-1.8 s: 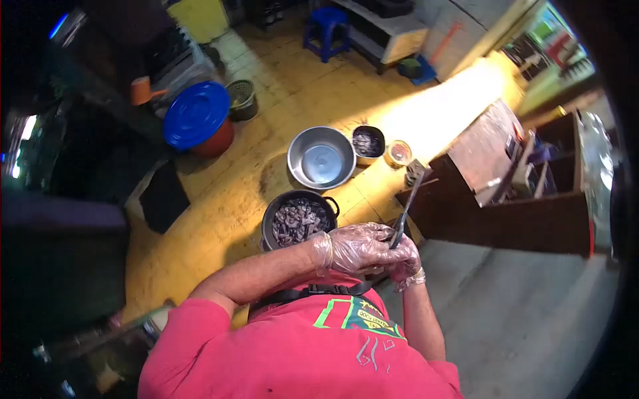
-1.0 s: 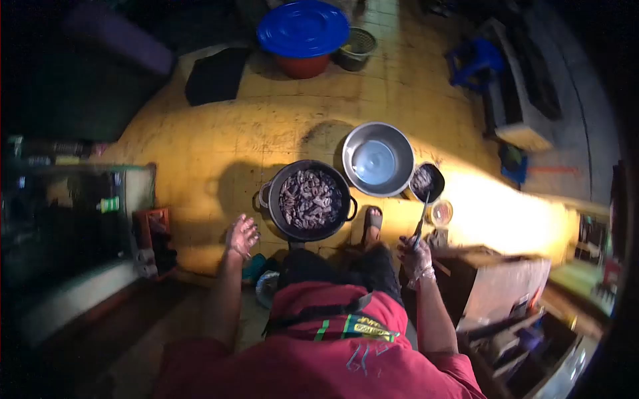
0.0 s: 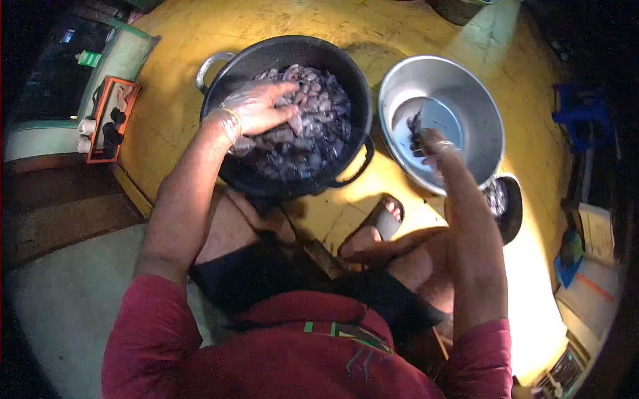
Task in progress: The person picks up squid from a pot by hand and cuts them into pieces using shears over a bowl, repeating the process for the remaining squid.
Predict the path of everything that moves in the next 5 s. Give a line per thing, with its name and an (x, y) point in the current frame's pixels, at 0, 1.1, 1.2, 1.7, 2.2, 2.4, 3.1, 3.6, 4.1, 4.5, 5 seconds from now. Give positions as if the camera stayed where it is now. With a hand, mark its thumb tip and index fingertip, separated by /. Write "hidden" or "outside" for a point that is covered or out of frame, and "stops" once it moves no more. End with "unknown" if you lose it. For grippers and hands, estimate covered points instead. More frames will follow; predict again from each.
black-handled shears: (416, 128) (384, 159) (385, 158) (385, 162) (392, 166) (391, 162) (391, 168) (365, 178) (371, 180) (355, 197) (439, 146)
large black two-handled pot: (287, 117) (287, 117) (287, 117) (286, 115) (288, 108) (284, 93) (288, 92) (285, 101) stops
large steel bowl: (440, 125) (433, 138) (433, 137) (434, 139) (434, 140) (434, 139) (432, 143) (423, 153) (424, 149) (414, 169) (414, 170)
left hand: (295, 109)/(295, 88) (337, 232)/(345, 213) (344, 264)/(349, 252) (350, 188)/(348, 172) (354, 148)/(352, 131) (359, 153)/(360, 137) (286, 144)/(293, 143) (289, 164)/(301, 161) (342, 187)/(352, 170) (296, 119)/(298, 108) (303, 94)/(297, 88)
right hand: (415, 130)/(414, 138) (384, 181)/(395, 184) (385, 180)/(396, 180) (386, 184)/(397, 184) (392, 192)/(403, 185) (394, 188)/(404, 181) (392, 195)/(403, 187) (363, 202)/(384, 193) (373, 196)/(382, 194) (355, 219)/(369, 215) (440, 179)/(452, 184)

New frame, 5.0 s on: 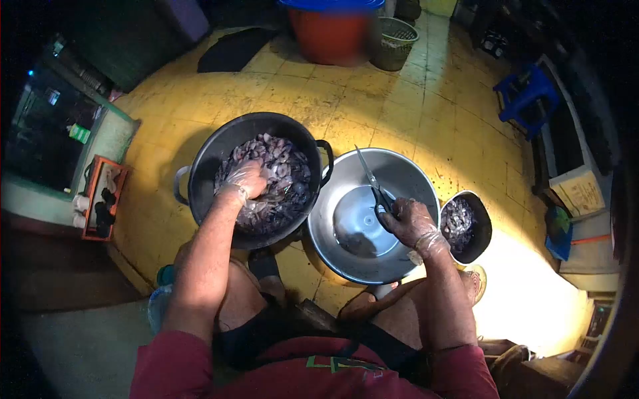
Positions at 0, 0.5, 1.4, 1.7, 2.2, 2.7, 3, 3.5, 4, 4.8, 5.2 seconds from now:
black-handled shears: (376, 189) (368, 193) (443, 209) (393, 213) (390, 199) (373, 226) (366, 231) (369, 234) (368, 235) (378, 226) (366, 235)
small raw squid: hidden (359, 230) (352, 215) (351, 222) (365, 219) (346, 177) (355, 199) (356, 212) (354, 196) (354, 202) (359, 205)
left hand: (266, 173)/(260, 169) (366, 211)/(372, 213) (352, 223)/(368, 202) (347, 228)/(353, 204) (363, 225)/(368, 209) (340, 178)/(342, 169) (348, 199)/(345, 194) (352, 212)/(352, 206) (347, 196)/(346, 189) (350, 200)/(352, 195) (353, 204)/(350, 199)
right hand: (382, 215)/(397, 216) (373, 225)/(385, 219) (407, 230)/(413, 219) (366, 236)/(372, 226) (371, 227)/(376, 219) (361, 246)/(367, 249) (354, 251)/(358, 256) (356, 256)/(368, 264) (357, 254)/(362, 259) (360, 249)/(369, 259) (355, 254)/(359, 261)

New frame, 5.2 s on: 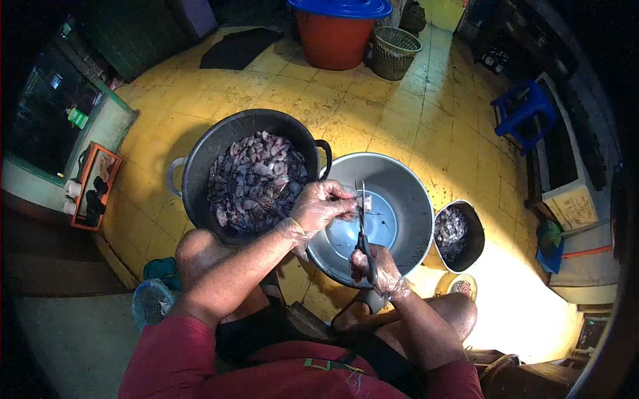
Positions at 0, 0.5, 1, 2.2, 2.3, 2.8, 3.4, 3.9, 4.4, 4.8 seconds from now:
black-handled shears: (362, 235) (363, 235) (387, 219) (365, 231) (365, 229) (362, 235) stops
left hand: (351, 203)/(348, 199) (353, 211)/(348, 205) (311, 179)/(315, 173) (354, 205)/(352, 201) (354, 204)/(353, 201) (344, 208)/(348, 205) (356, 203)/(356, 203) (361, 208)/(353, 210) (352, 199)/(351, 199) (354, 203)/(354, 204)
right hand: (351, 254)/(354, 262) (349, 253)/(355, 266) (369, 235)/(371, 248) (354, 245)/(354, 260) (354, 246)/(355, 260) (350, 252)/(361, 264) (352, 252)/(354, 266) (349, 250)/(355, 264) (353, 248)/(356, 262) (347, 254)/(357, 269)

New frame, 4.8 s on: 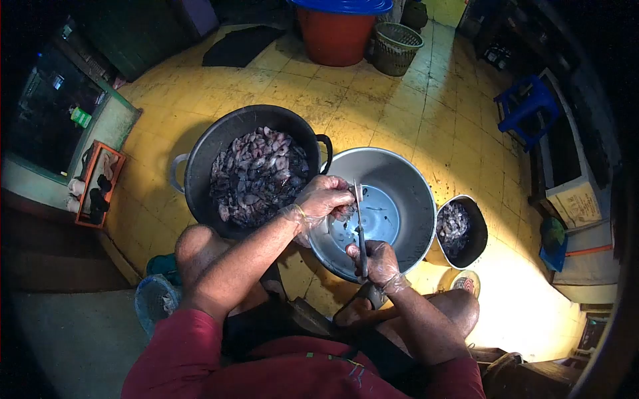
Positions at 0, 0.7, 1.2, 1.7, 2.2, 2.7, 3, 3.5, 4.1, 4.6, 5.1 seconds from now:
black-handled shears: (360, 230) (377, 233) (380, 217) (372, 223) (357, 234) (362, 227) (374, 221) (362, 228) (382, 218) (374, 218) (369, 222)
small raw squid: hidden hidden hidden (282, 173) (353, 196) (353, 199) (350, 195) (356, 195) hidden hidden hidden
left hand: (354, 196)/(354, 197) (355, 218)/(357, 209) (281, 174)/(279, 169) (280, 179)/(280, 175) (349, 199)/(348, 199) (353, 202)/(345, 201) (344, 195)/(344, 195) (352, 199)/(350, 200) (359, 224)/(363, 214) (285, 186)/(278, 173) (284, 181)/(275, 174)
right hand: (348, 248)/(358, 263) (360, 236)/(365, 244) (364, 231)/(369, 241) (357, 240)/(367, 249) (346, 249)/(353, 260) (348, 247)/(357, 258) (358, 239)/(362, 251) (350, 247)/(358, 258) (365, 232)/(370, 245) (358, 236)/(363, 247) (353, 239)/(362, 249)

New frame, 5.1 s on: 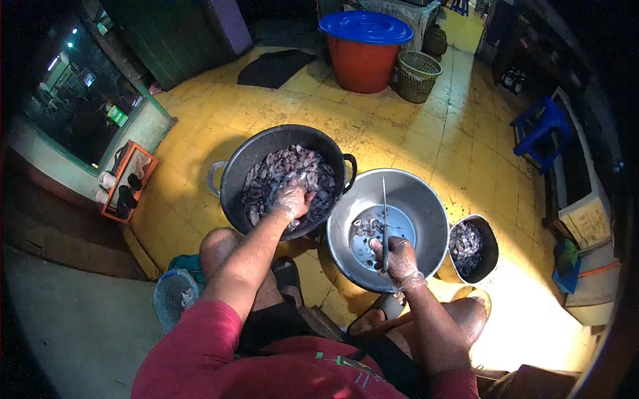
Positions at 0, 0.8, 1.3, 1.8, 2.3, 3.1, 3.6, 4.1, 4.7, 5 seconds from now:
black-handled shears: (385, 229) (382, 237) (386, 235) (382, 236) (379, 237) (382, 239) (378, 242) (388, 238) (392, 233) (391, 232)
small raw squid: hidden (360, 191) (376, 205) (371, 212) (375, 208) (371, 204) (371, 206) (372, 220) hidden hidden
left hand: (312, 193)/(305, 186) (363, 195)/(369, 192) (375, 203)/(371, 201) (369, 214)/(367, 210) (370, 205)/(367, 201) (368, 204)/(368, 200) (367, 209)/(362, 205) (374, 220)/(372, 216) (312, 181)/(312, 174) (310, 179)/(307, 176)
right hand: (371, 243)/(379, 254) (370, 248)/(374, 262) (375, 249)/(380, 265) (368, 253)/(374, 266) (366, 253)/(371, 263) (368, 252)/(370, 263) (365, 259)/(373, 271) (374, 247)/(375, 259) (376, 244)/(377, 254) (376, 244)/(378, 253)

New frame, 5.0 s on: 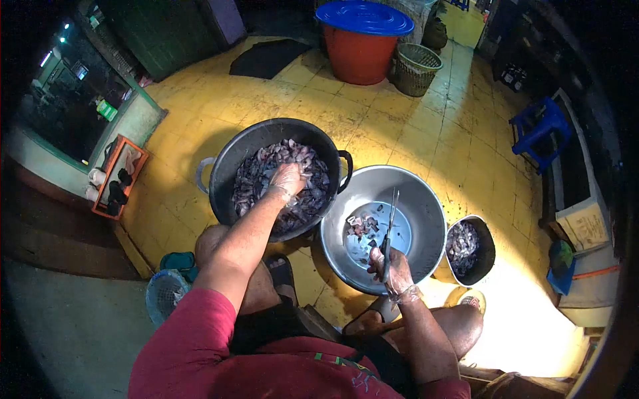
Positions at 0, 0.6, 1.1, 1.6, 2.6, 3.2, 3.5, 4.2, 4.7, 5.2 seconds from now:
black-handled shears: (388, 236) (374, 245) (373, 243) (374, 244) (372, 244) (381, 241) (391, 237) (379, 242) (377, 246) (375, 245)
small raw squid: hidden (365, 220) (364, 206) (362, 217) (366, 216) (364, 222) hidden hidden hidden hidden
small raw squid: hidden hidden hidden hidden hidden hidden hidden (322, 175) (364, 205) (365, 213)
left hand: (303, 177)/(300, 174) (361, 217)/(356, 214) (359, 206)/(356, 202) (362, 215)/(355, 212) (365, 213)/(359, 211) (370, 224)/(364, 219) (328, 190)/(335, 183) (320, 176)/(321, 172) (360, 207)/(355, 202) (363, 214)/(357, 209)
right hand: (372, 249)/(374, 257) (362, 261)/(363, 272) (359, 261)/(366, 270) (360, 264)/(368, 274) (357, 264)/(364, 276) (361, 262)/(367, 272) (373, 252)/(374, 263) (363, 256)/(367, 266) (361, 261)/(365, 268) (360, 264)/(365, 272)

